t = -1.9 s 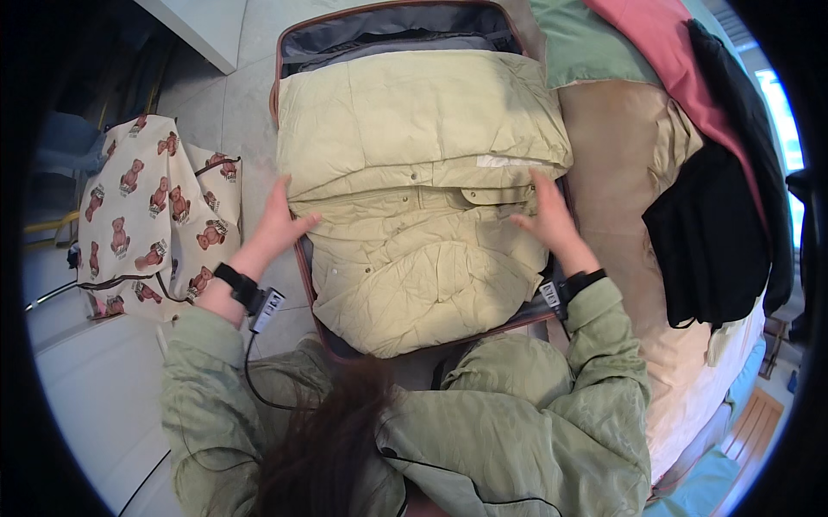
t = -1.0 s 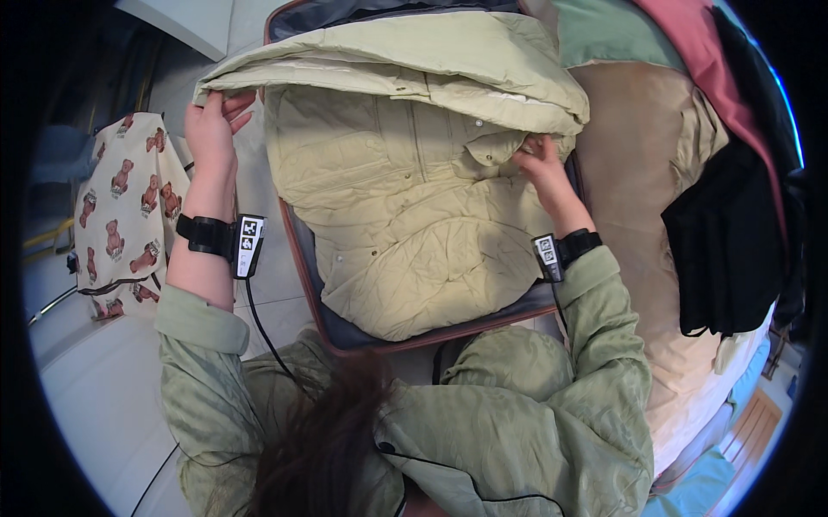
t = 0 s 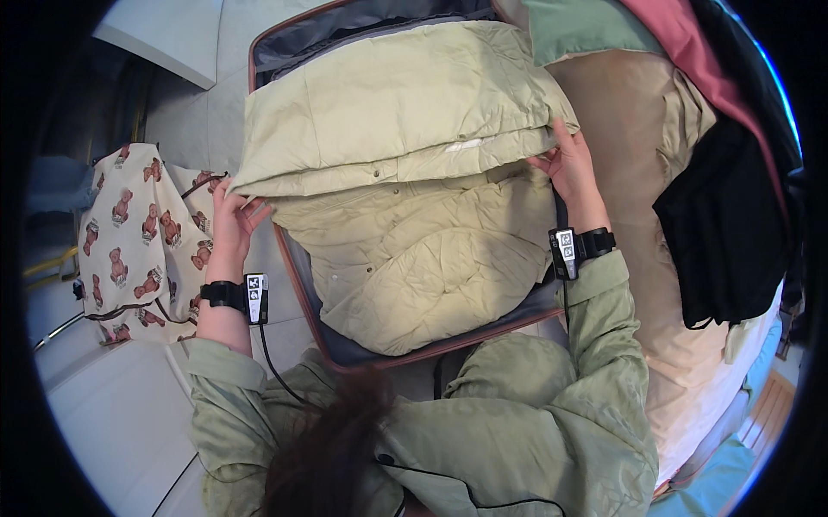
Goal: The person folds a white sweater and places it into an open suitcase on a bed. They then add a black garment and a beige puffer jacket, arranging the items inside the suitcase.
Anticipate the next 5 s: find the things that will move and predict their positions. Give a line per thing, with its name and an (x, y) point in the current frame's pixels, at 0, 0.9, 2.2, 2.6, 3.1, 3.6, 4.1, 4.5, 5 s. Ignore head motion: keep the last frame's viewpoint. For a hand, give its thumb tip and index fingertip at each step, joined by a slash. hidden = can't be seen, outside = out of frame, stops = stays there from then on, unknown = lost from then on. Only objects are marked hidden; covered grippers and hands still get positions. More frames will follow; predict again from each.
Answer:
left hand: (241, 192)/(239, 177) (381, 260)/(369, 231) unknown
right hand: (556, 128)/(554, 117) (512, 246)/(498, 228) unknown

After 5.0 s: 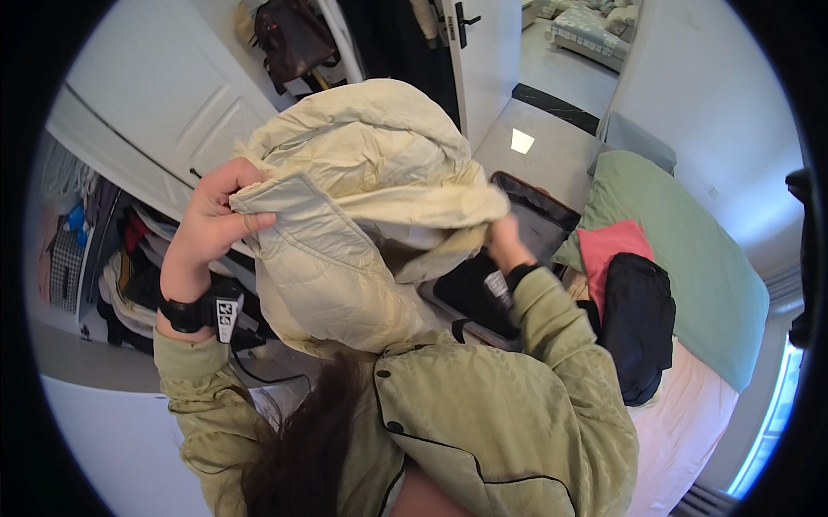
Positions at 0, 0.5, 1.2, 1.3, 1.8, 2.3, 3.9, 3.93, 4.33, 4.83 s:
beige puffer jacket: (362, 213) (423, 225) (444, 254) (450, 258) (411, 271) (314, 329) (231, 308) (229, 305) (212, 296) hidden
left hand: (272, 226)/(251, 209) (286, 285)/(277, 269) (368, 278)/(369, 258) (371, 294)/(369, 273) (318, 300)/(310, 296) (280, 373)/(276, 378) (195, 346)/(203, 359) (194, 340)/(201, 355) (187, 312)/(192, 334) (197, 304)/(192, 308)
right hand: (484, 207)/(482, 203) (504, 115)/(494, 98) (494, 255)/(492, 221) (513, 249)/(510, 216) (497, 239)/(509, 222) (420, 284)/(428, 267) (341, 68)/(346, 71) (334, 48)/(339, 49) outside outside

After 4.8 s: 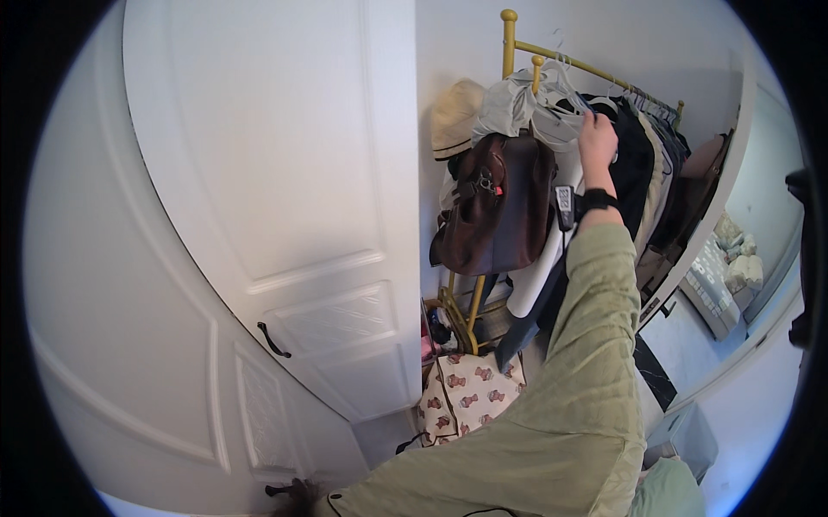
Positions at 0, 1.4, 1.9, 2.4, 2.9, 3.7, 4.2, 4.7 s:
white hanger with blue strips: (567, 93) outside outside hidden hidden hidden hidden outside
left hand: outside/(204, 515) outside outside outside unknown
right hand: (586, 111)/(591, 122) outside outside outside outside outside outside outside

